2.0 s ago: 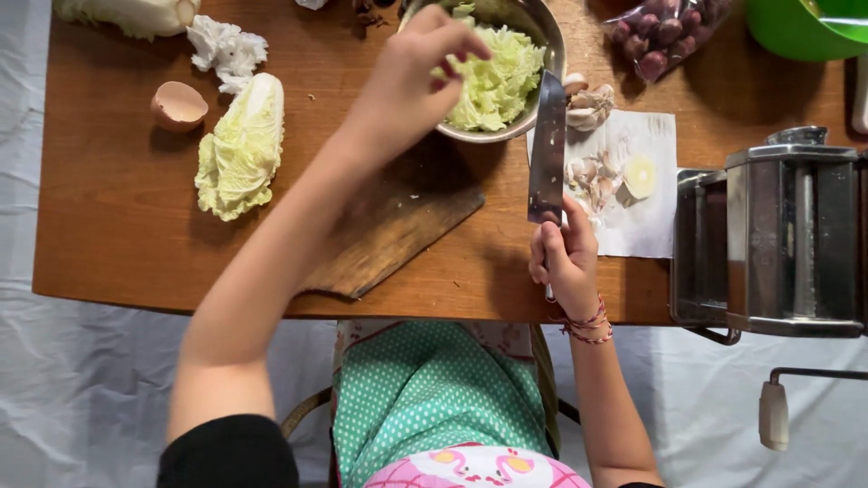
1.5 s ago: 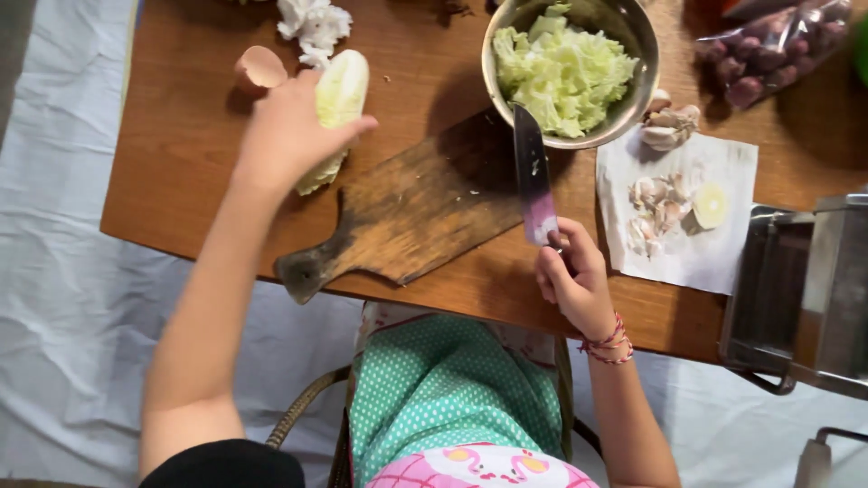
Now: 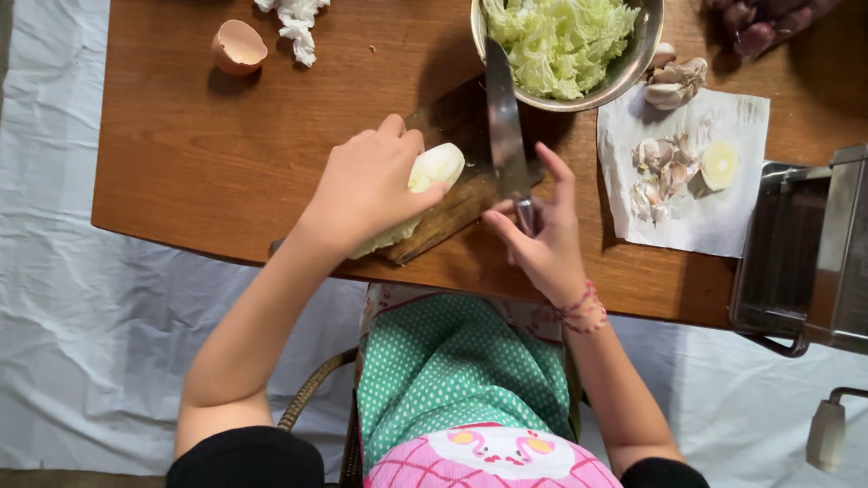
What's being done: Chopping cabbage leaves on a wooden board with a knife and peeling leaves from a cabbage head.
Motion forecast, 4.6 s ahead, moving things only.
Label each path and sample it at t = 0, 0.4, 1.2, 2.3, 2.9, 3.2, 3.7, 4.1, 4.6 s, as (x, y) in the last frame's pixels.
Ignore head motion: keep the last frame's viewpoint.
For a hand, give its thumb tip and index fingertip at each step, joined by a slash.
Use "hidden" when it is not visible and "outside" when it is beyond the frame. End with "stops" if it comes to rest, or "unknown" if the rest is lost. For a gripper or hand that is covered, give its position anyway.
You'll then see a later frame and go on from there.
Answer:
steel kitchen knife: (510, 149) (502, 127) (494, 121) (481, 115) (503, 113) (515, 122) (523, 120) (481, 168) (483, 165)
small napa cabbage head: (411, 190) (430, 184) (433, 197) (463, 204) (473, 192) (473, 193) (404, 172) stops
large outer cabbage leaf: hidden hidden hidden (406, 184) (418, 192) (427, 183) (410, 164) stops
left hand: (444, 190)/(409, 166) (459, 183)/(433, 151) (429, 147)/(431, 134) (426, 130)/(436, 121) (464, 177)/(447, 147) (479, 210)/(454, 140) (440, 196)/(415, 153) (439, 180)/(421, 154) (438, 178)/(426, 156)
right hand: (491, 214)/(543, 145) (462, 188)/(552, 118) (463, 183)/(538, 109) (482, 200)/(518, 109) (485, 198)/(540, 97) (487, 209)/(556, 108) (528, 173)/(531, 130) (497, 219)/(483, 161) (502, 227)/(487, 170)

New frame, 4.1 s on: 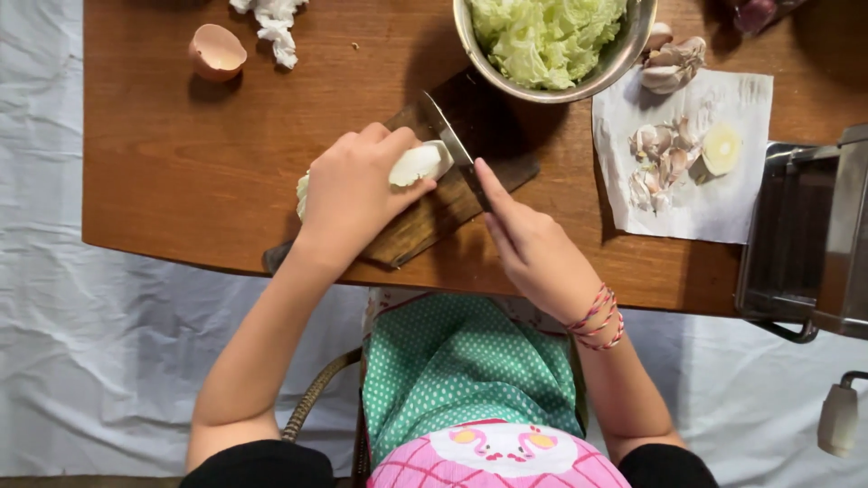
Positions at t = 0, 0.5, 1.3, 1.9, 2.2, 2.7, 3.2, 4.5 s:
steel kitchen knife: (468, 169) (470, 166) (470, 169) (444, 145) (458, 163) (531, 179) (536, 184) (558, 167)
large outer cabbage leaf: (401, 167) (402, 169) (401, 170) (402, 173) (398, 169) (406, 135) (430, 141) (776, 159)
left hand: (426, 184)/(406, 158) (426, 181)/(411, 159) (426, 183)/(418, 157) (430, 187)/(419, 159) (430, 180)/(416, 156) (446, 150)/(407, 130) (454, 163)/(455, 133) (713, 184)/(740, 155)
right hand: (487, 222)/(470, 162) (492, 231)/(474, 171) (498, 231)/(479, 174) (464, 200)/(448, 147) (478, 223)/(462, 169) (544, 231)/(544, 172) (554, 235)/(547, 183) (565, 209)/(560, 247)

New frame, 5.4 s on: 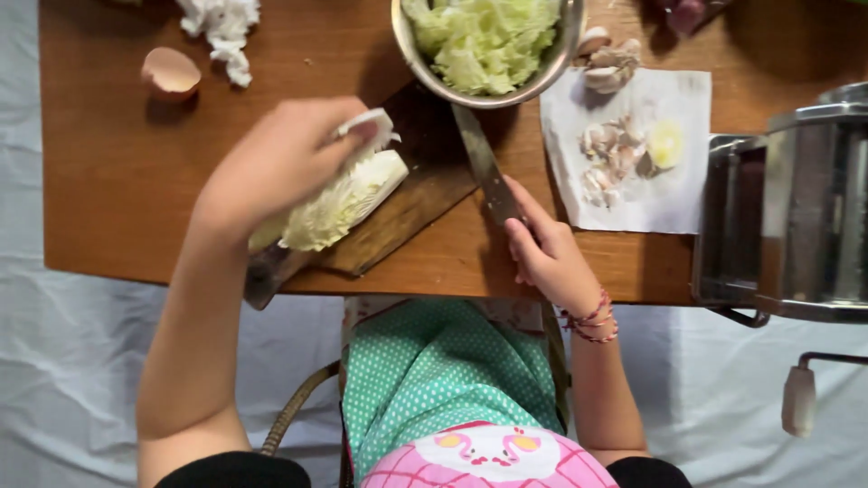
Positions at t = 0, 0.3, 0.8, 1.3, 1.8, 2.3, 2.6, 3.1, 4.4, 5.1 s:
steel kitchen knife: (494, 187) (485, 183) (470, 196) (459, 187) (442, 154) (419, 151) stops
small napa cabbage head: (346, 201) (346, 201) (352, 199) (361, 210) (362, 199) (365, 199) (369, 196) (428, 167) (404, 192) (406, 200)
large outer cabbage leaf: (332, 160) (320, 158) (281, 162) stops
stack of pale cabbage leaves: hidden hidden hidden hidden hidden hidden hidden (333, 217) (349, 225) (358, 224)
left hand: (377, 126)/(358, 162) (385, 120)/(387, 119) (375, 209)/(359, 172) (383, 226)/(372, 192) (367, 188)/(347, 155) (341, 192)/(343, 179) (342, 189)/(336, 175) (303, 187)/(307, 172) (388, 223)/(348, 200) (395, 213)/(368, 170)
right hand: (510, 223)/(505, 177) (510, 222)/(502, 175) (494, 235)/(492, 187) (480, 224)/(489, 170) (456, 180)/(469, 140) (374, 219)/(374, 157) (395, 208)/(391, 137) (437, 180)/(447, 122) (415, 226)/(410, 155) (397, 255)/(398, 171)

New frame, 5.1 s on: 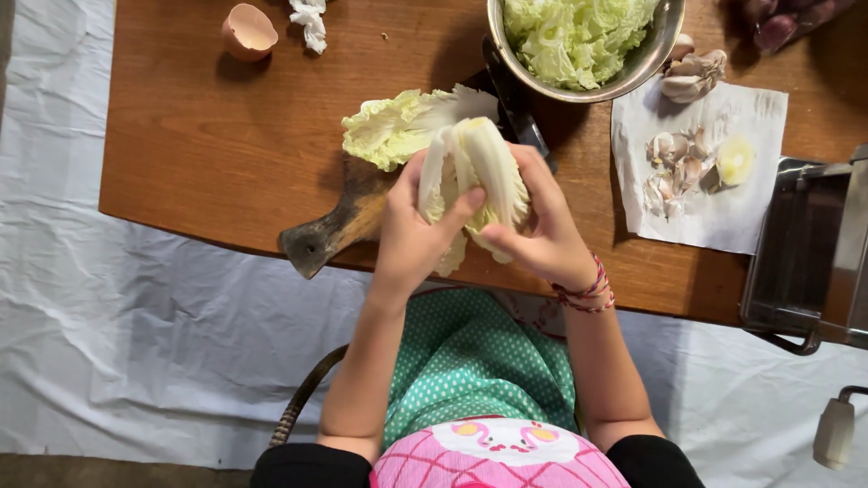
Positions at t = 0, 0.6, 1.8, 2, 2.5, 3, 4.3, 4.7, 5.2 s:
small napa cabbage head: (491, 179) (517, 163) (501, 166) (481, 171) (492, 177) (525, 168) (479, 236) (598, 161) (603, 179)
stack of pale cabbage leaves: (439, 197) (458, 184) (444, 208) (445, 205) (444, 204) (449, 204) (439, 213) (459, 221) (487, 220)
left hand: (485, 189)/(454, 144) (476, 185)/(461, 138) (485, 198)/(459, 165) (488, 185)/(463, 153) (475, 189)/(459, 165) (461, 188)/(450, 157) (425, 187)/(443, 166) (435, 168)/(456, 163) (495, 197)/(492, 175)
right hand: (476, 232)/(487, 148) (491, 198)/(511, 139) (473, 183)/(522, 135) (481, 198)/(495, 153) (477, 210)/(492, 157) (520, 187)/(522, 135) (472, 248)/(458, 203) (580, 177)/(607, 132) (488, 223)/(497, 184)

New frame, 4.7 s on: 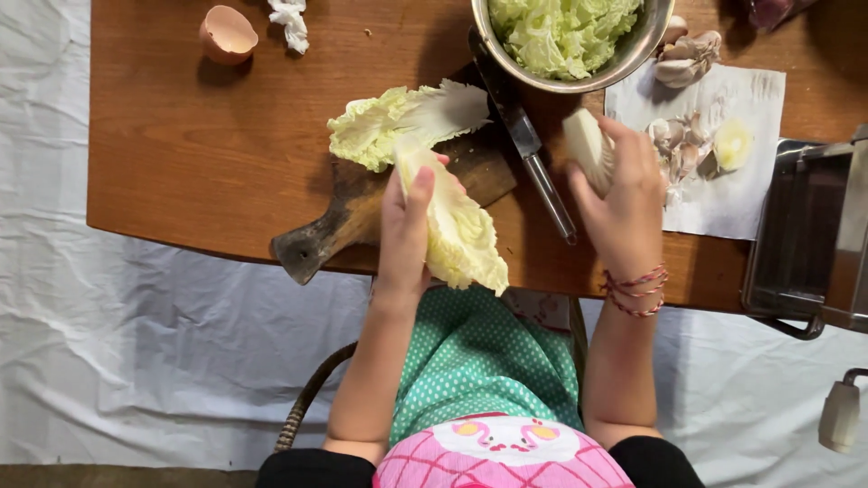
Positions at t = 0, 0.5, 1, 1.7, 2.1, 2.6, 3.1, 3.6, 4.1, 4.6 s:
small napa cabbage head: (591, 153) (599, 172) stops
stack of pale cabbage leaves: (452, 221) (479, 219) (486, 221) (471, 209) (482, 210) (471, 217) (478, 213) (458, 215) (470, 223) (455, 230)
left hand: (424, 168)/(446, 162) (486, 196)/(483, 172) (455, 188)/(487, 158) (462, 185)/(479, 149) (488, 202)/(481, 152) (465, 191)/(470, 147) (469, 191)/(479, 141) (449, 185)/(460, 146) (445, 207)/(465, 142) (445, 224)/(455, 147)
right hand: (574, 170)/(600, 123) (481, 221)/(488, 181) (496, 222)/(505, 210) (494, 200)/(497, 197) (511, 180)/(519, 181) (499, 190)/(503, 194) (494, 190)/(511, 158) (549, 181)/(553, 169) (481, 209)/(493, 197) (453, 221)/(461, 217)

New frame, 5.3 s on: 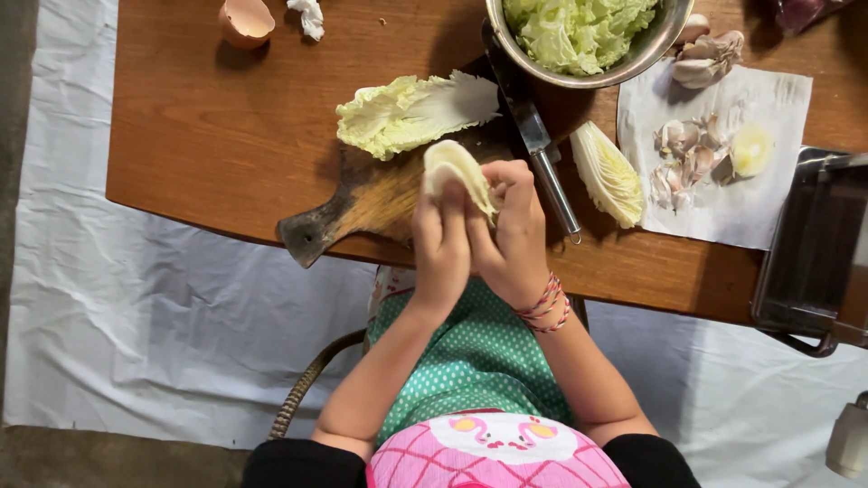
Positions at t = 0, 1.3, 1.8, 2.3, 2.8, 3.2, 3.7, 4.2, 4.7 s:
steel kitchen knife: (533, 133) (533, 133) (533, 126) (535, 131) (531, 149) (522, 157) (494, 175) (491, 176) (492, 187)
large outer cabbage leaf: (416, 114) (416, 114) (415, 114) (380, 138) (397, 156) (403, 150) (403, 166) (401, 177) (401, 180)
stack of pale cabbage leaves: (458, 187) (432, 124) (428, 129) (382, 142) (400, 160) (407, 154) (406, 168) (403, 179) (403, 182)
left hand: (453, 190)/(466, 179) (457, 112)/(456, 98) (462, 132)/(458, 85) (424, 99)/(442, 133) (435, 167)/(437, 138) (432, 189)/(446, 132) (459, 184)/(454, 143) (455, 175)/(453, 158) (453, 176)/(455, 160)
right hand: (474, 202)/(485, 174) (559, 195)/(546, 186) (545, 219)/(558, 187) (539, 212)/(554, 170) (545, 210)/(555, 181) (540, 216)/(546, 189) (512, 227)/(510, 215) (509, 225)/(515, 219) (504, 228)/(523, 239)

